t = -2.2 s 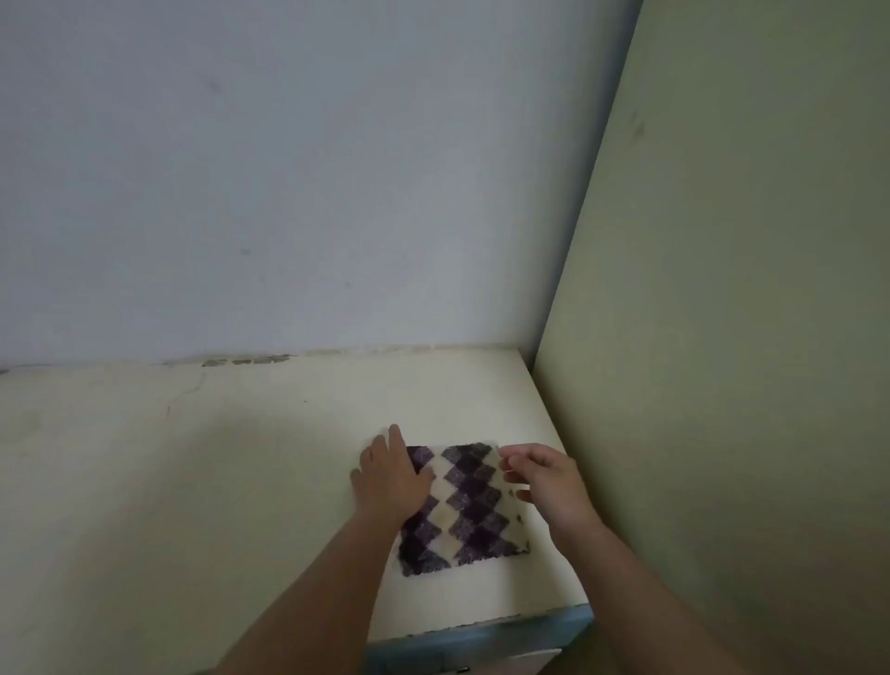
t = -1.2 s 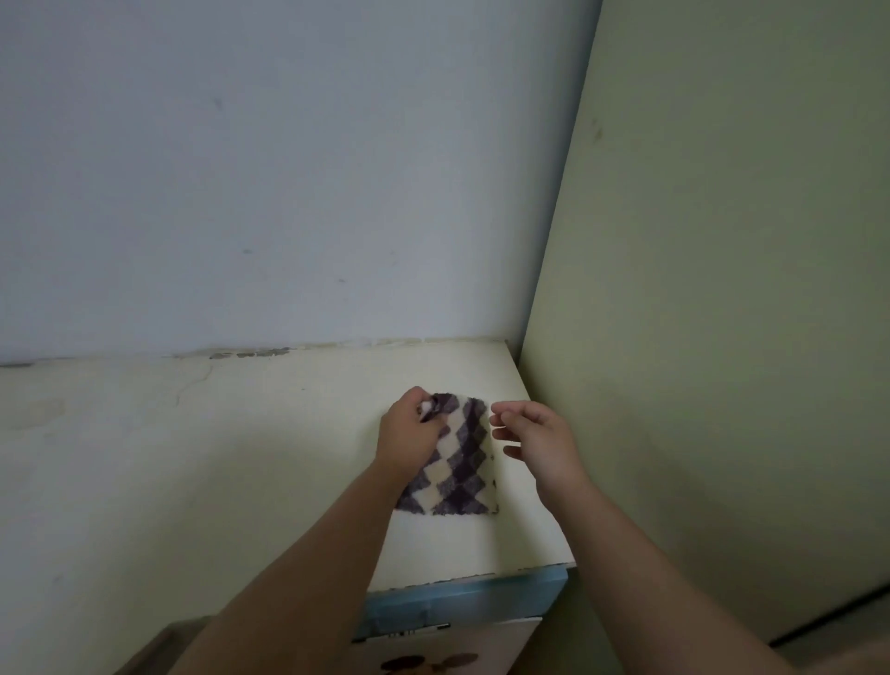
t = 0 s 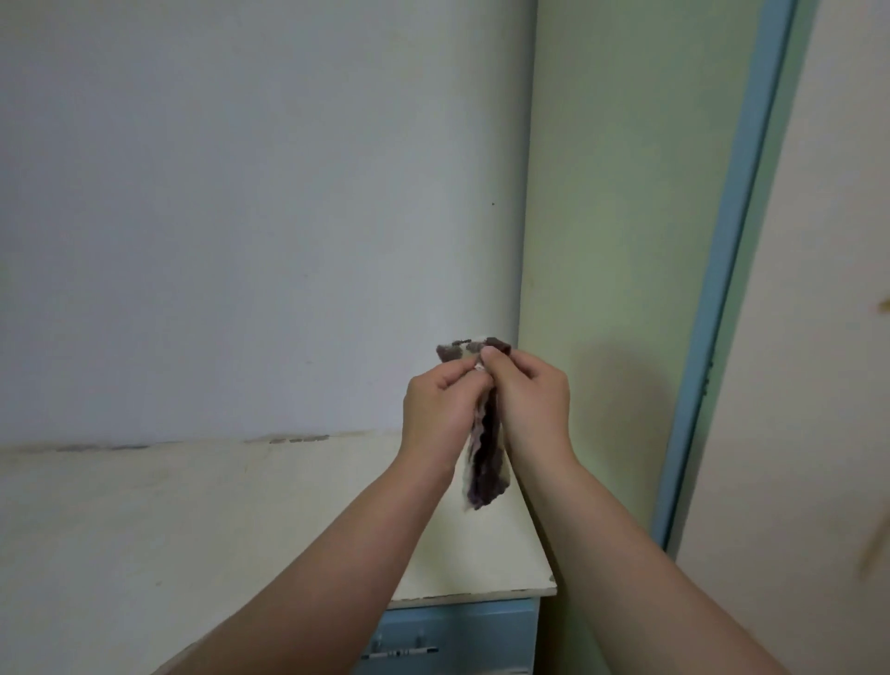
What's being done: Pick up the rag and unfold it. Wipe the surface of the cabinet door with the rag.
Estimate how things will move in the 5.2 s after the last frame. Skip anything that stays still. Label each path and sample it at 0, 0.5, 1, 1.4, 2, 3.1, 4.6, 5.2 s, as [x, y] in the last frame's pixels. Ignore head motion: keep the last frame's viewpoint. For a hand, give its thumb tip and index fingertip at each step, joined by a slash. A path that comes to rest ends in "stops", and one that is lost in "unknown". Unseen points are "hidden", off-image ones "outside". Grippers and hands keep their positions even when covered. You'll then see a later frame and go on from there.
purple and white diamond-patterned rag: [484, 420] [470, 468] [675, 451] outside outside outside outside outside
left hand: [488, 379]/[509, 369] [500, 390]/[496, 403] [652, 352]/[668, 354] [865, 226]/outside [838, 176]/[843, 150] [865, 238]/outside outside outside
right hand: [480, 355]/[465, 363] [490, 385]/[475, 389] [695, 338]/[664, 340] outside outside outside outside outside

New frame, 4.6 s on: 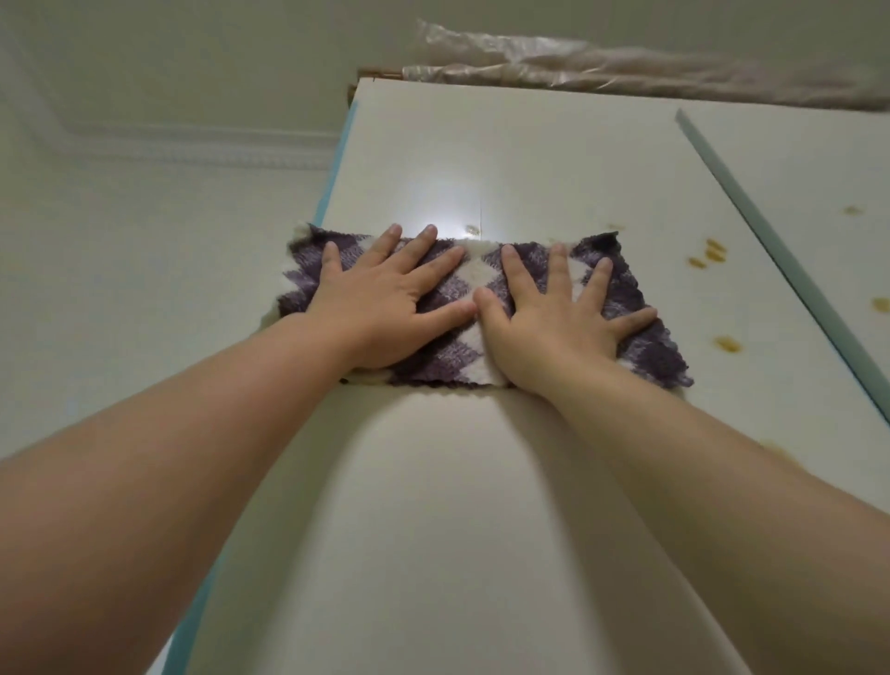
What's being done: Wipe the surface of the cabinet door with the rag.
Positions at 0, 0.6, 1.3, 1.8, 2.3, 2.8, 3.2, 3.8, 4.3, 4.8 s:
purple and white diamond-patterned rag: [477, 312] [471, 199] [462, 194] [483, 182] [621, 172] [466, 170] [452, 183] [628, 213] [635, 242] [662, 334]
left hand: [475, 300]/[465, 238] [470, 188]/[461, 149] [451, 180]/[432, 156] [484, 178]/[452, 144] [634, 169]/[596, 139] [460, 165]/[427, 132] [443, 179]/[411, 143] [643, 193]/[583, 165] [664, 236]/[590, 187] [707, 326]/[608, 254]
right hand: [485, 283]/[511, 241] [478, 176]/[496, 150] [467, 174]/[469, 148] [489, 169]/[496, 145] [632, 161]/[637, 137] [468, 157]/[483, 134] [462, 172]/[472, 144] [654, 207]/[654, 174] [660, 232]/[663, 196] [691, 327]/[698, 276]

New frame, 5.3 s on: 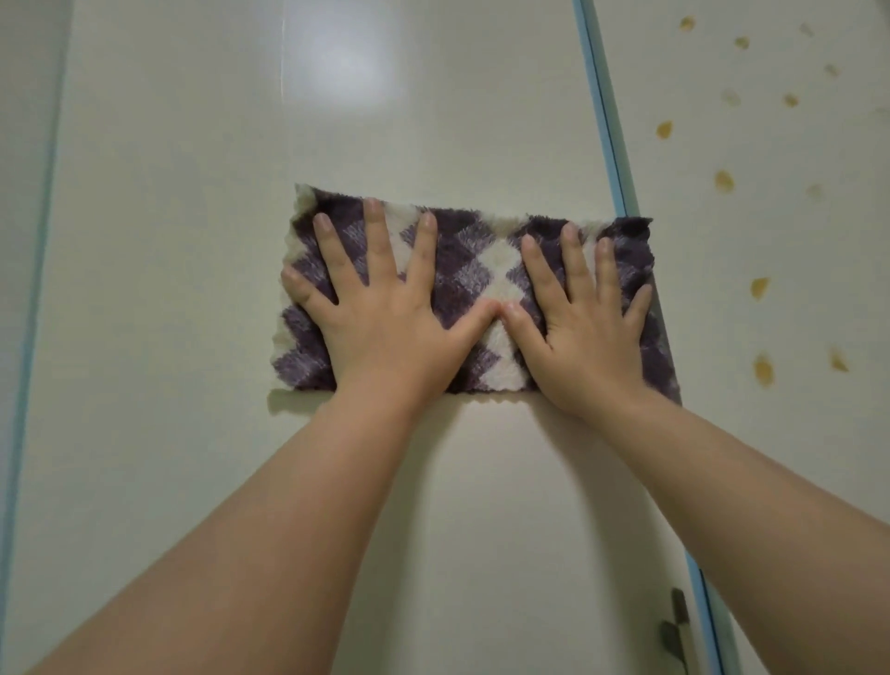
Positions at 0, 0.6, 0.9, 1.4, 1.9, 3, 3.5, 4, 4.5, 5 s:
purple and white diamond-patterned rag: [476, 302] [492, 425] [460, 217] [458, 141] [487, 298] outside [327, 539] outside outside outside
left hand: [502, 294]/[427, 202] [505, 407]/[428, 341] [476, 204]/[402, 123] [475, 135]/[410, 56] [497, 279]/[430, 190] outside [321, 545]/[229, 450] outside outside outside
right hand: [507, 298]/[532, 228] [516, 409]/[532, 344] [488, 209]/[503, 143] [487, 140]/[503, 84] [506, 290]/[531, 222] outside [339, 538]/[374, 441] outside outside outside

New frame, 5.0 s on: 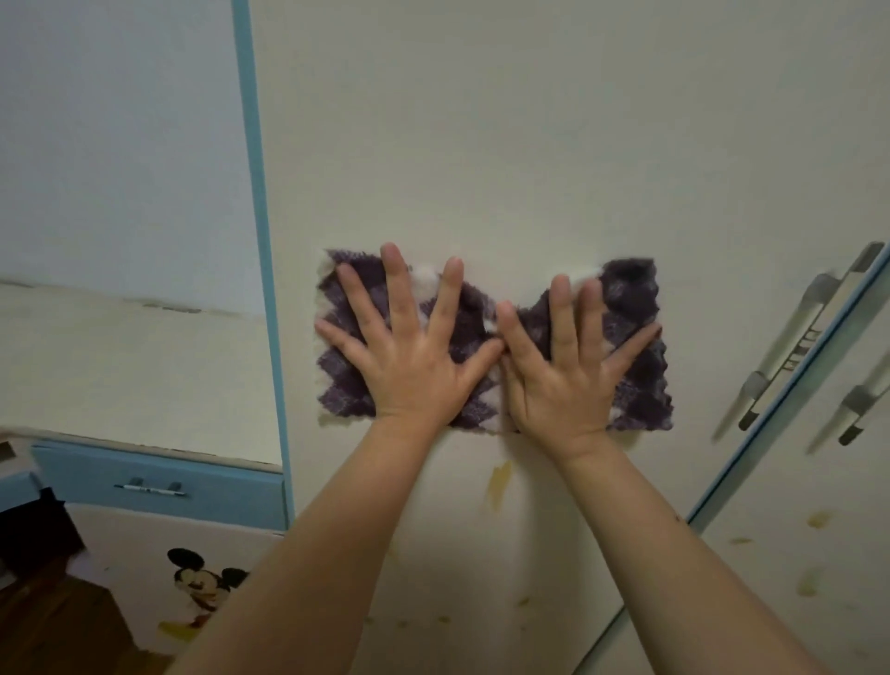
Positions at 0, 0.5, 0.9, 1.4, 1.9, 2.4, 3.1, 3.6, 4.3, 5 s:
purple and white diamond-patterned rag: [492, 355] [524, 452] [583, 464] [535, 431] [410, 504] [465, 469] [366, 511] [363, 542] [429, 553] [540, 518]
left hand: [505, 327]/[440, 247] [519, 426]/[451, 364] [582, 443]/[539, 375] [522, 415]/[459, 351] [411, 490]/[353, 437] [428, 466]/[396, 418] [301, 533]/[260, 490] [301, 567]/[277, 525] [294, 551]/[309, 508] [350, 540]/[291, 522]
right hand: [495, 342]/[507, 295] [540, 434]/[557, 393] [599, 457]/[619, 416] [551, 412]/[572, 363] [438, 507]/[418, 470] [498, 446]/[499, 400] [324, 489]/[349, 436] [342, 528]/[330, 509] [400, 541]/[409, 505] [513, 506]/[535, 462]

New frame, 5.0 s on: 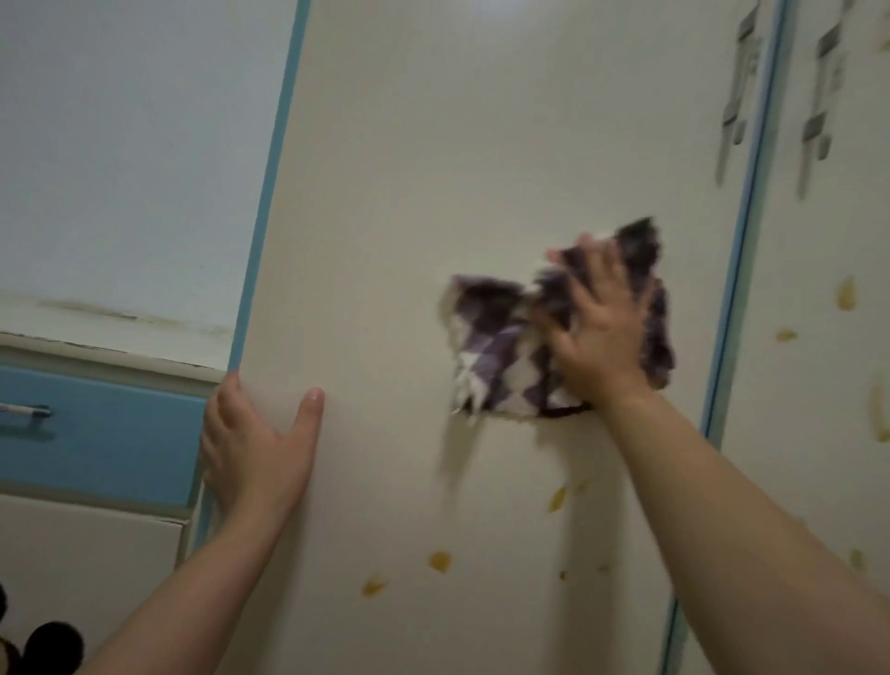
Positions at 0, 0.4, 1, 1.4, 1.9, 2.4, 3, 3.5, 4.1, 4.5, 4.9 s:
purple and white diamond-patterned rag: [563, 334] [581, 493] [582, 534] [533, 625] [293, 571] [288, 534] outside outside outside outside outside
left hand: [313, 390]/[228, 369] [318, 387]/[227, 367] [315, 388]/[232, 371] [300, 389]/[229, 368] [236, 384]/[236, 364] [203, 412]/[240, 413] [236, 508]/[215, 472] [243, 520]/[207, 480] [312, 578]/[176, 588] stops
right hand: [532, 305]/[550, 256] [540, 456]/[569, 399] [554, 513]/[553, 453] [476, 604]/[495, 527] [248, 524]/[238, 499] [247, 525]/[231, 461] outside outside outside/[539, 646] outside outside/[625, 663]

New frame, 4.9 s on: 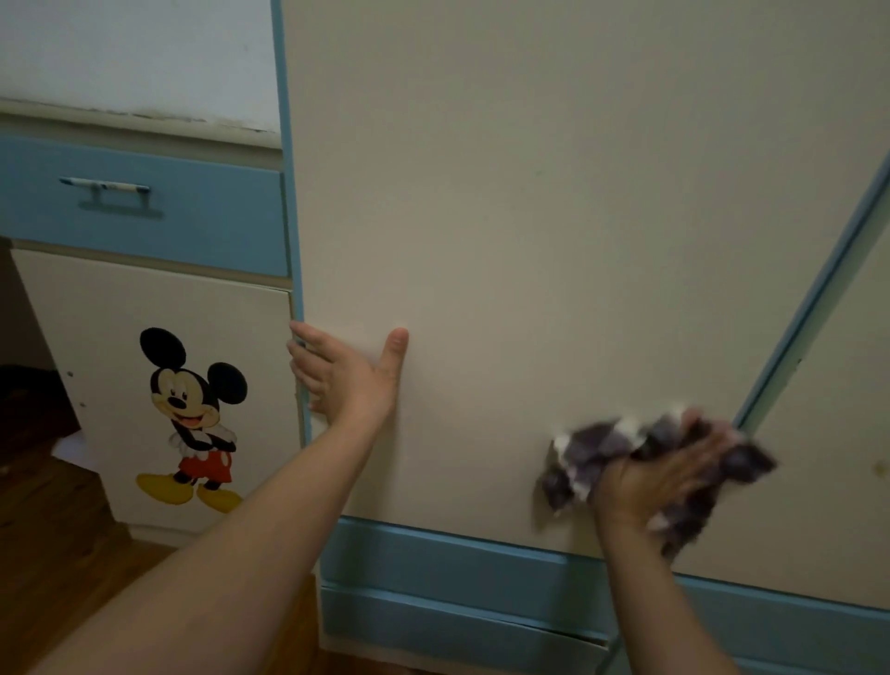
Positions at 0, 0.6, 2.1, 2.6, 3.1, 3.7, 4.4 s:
purple and white diamond-patterned rag: [654, 476] [712, 240] [404, 470] [471, 412] [506, 151] [689, 78] [470, 5]
left hand: [399, 323]/[288, 322] [342, 270]/[292, 256] [350, 296]/[321, 255] [356, 309]/[320, 265] [273, 175]/[267, 153] [281, 138]/[271, 142] [282, 140]/[294, 143]
right hand: [632, 423]/[703, 407] [659, 208]/[740, 129] [369, 451]/[342, 427] [449, 395]/[422, 367] [461, 123]/[502, 32] [653, 41]/outside outside

